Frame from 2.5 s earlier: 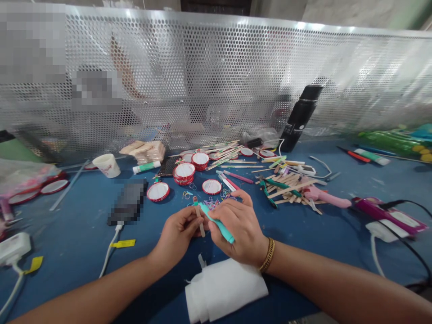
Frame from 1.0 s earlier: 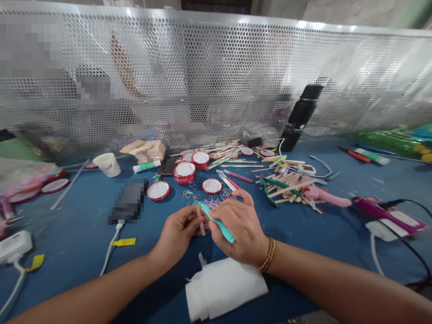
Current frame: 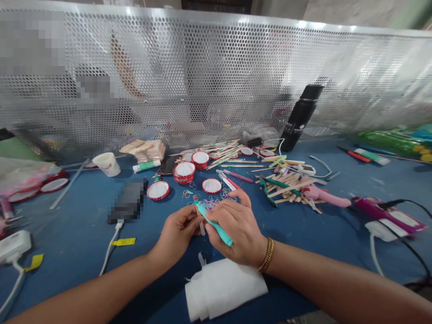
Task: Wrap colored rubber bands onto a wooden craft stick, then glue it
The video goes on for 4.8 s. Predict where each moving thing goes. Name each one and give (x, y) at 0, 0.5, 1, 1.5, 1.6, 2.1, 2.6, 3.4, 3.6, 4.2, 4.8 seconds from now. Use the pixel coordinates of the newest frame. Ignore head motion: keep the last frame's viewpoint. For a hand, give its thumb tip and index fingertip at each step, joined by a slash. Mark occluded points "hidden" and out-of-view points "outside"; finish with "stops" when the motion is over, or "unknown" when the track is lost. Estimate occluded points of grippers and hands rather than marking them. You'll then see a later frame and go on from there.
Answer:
teal marker: (214, 224) (213, 224) (227, 207) (221, 169) (222, 170) (224, 174) (222, 173) hidden hidden hidden (227, 178)
right hand: (209, 225)/(209, 223) (211, 224)/(210, 223) (222, 208)/(211, 204) (238, 175)/(234, 170) (238, 174)/(236, 173) (235, 174)/(235, 176) (232, 174)/(233, 176) (223, 169)/(217, 169) (221, 167)/(212, 169) (230, 167)/(226, 167) (236, 180)/(237, 174)

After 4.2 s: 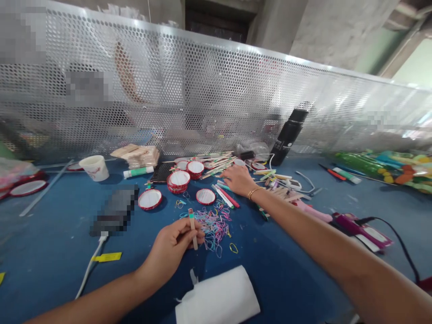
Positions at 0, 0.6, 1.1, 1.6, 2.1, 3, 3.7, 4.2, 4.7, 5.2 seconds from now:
pink-red marker: (229, 196) (229, 196) (229, 196) (229, 196) (229, 196) (231, 195) (233, 195) (224, 209) (226, 248) (218, 248)
left hand: (199, 229)/(201, 230) (200, 231)/(201, 230) (200, 231)/(202, 231) (199, 230)/(201, 230) (199, 231)/(202, 230) (200, 232)/(201, 231) (200, 231)/(202, 230) (201, 231)/(204, 234) (204, 228)/(201, 241) (205, 232)/(203, 248)
right hand: (225, 179)/(222, 179) (231, 192)/(232, 186) (229, 184)/(226, 185) (220, 185)/(220, 179) (217, 187)/(216, 180) (223, 194)/(233, 198) (235, 192)/(241, 196) (230, 209)/(219, 207) (215, 241)/(217, 244) (213, 246)/(212, 249)

